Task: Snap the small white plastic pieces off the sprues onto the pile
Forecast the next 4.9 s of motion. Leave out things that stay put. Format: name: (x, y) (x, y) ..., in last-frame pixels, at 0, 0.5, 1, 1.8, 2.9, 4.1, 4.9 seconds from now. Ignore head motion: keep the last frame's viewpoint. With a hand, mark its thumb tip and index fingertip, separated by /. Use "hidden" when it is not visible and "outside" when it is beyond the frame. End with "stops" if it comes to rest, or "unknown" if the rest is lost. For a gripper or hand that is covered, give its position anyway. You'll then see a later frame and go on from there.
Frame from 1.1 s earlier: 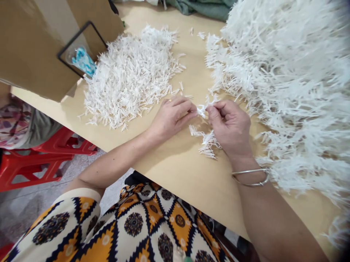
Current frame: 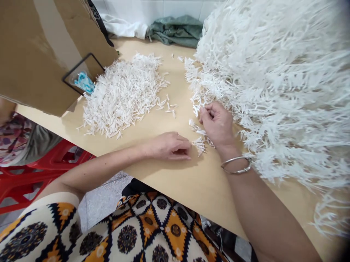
small white plastic sprue: (197, 108) (199, 109) (210, 100) hidden hidden hidden hidden
branched white plastic sprue with pieces: (200, 140) (200, 140) (200, 140) (201, 113) (198, 106) (194, 112) (189, 120)
left hand: (192, 158)/(184, 155) (170, 92)/(171, 92) (185, 98)/(181, 100) (191, 97)/(189, 99) (217, 160)/(209, 153) (205, 109)/(198, 108) (196, 107)/(192, 110)
right hand: (201, 108)/(203, 114) (200, 110)/(202, 113) (207, 104)/(211, 105) (234, 98)/(213, 100) (212, 102)/(209, 108) (195, 110)/(197, 117) (199, 112)/(200, 116)

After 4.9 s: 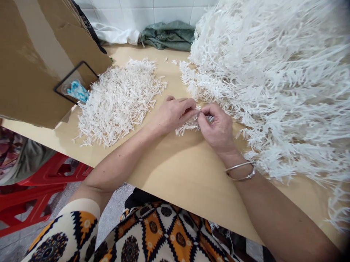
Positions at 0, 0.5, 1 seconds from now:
branched white plastic sprue with pieces: (191, 123) (200, 117) (192, 122)
left hand: (197, 109)/(192, 112) (195, 96)/(191, 101) (197, 108)/(193, 111)
right hand: (200, 114)/(201, 118) (210, 107)/(212, 110) (199, 111)/(200, 115)

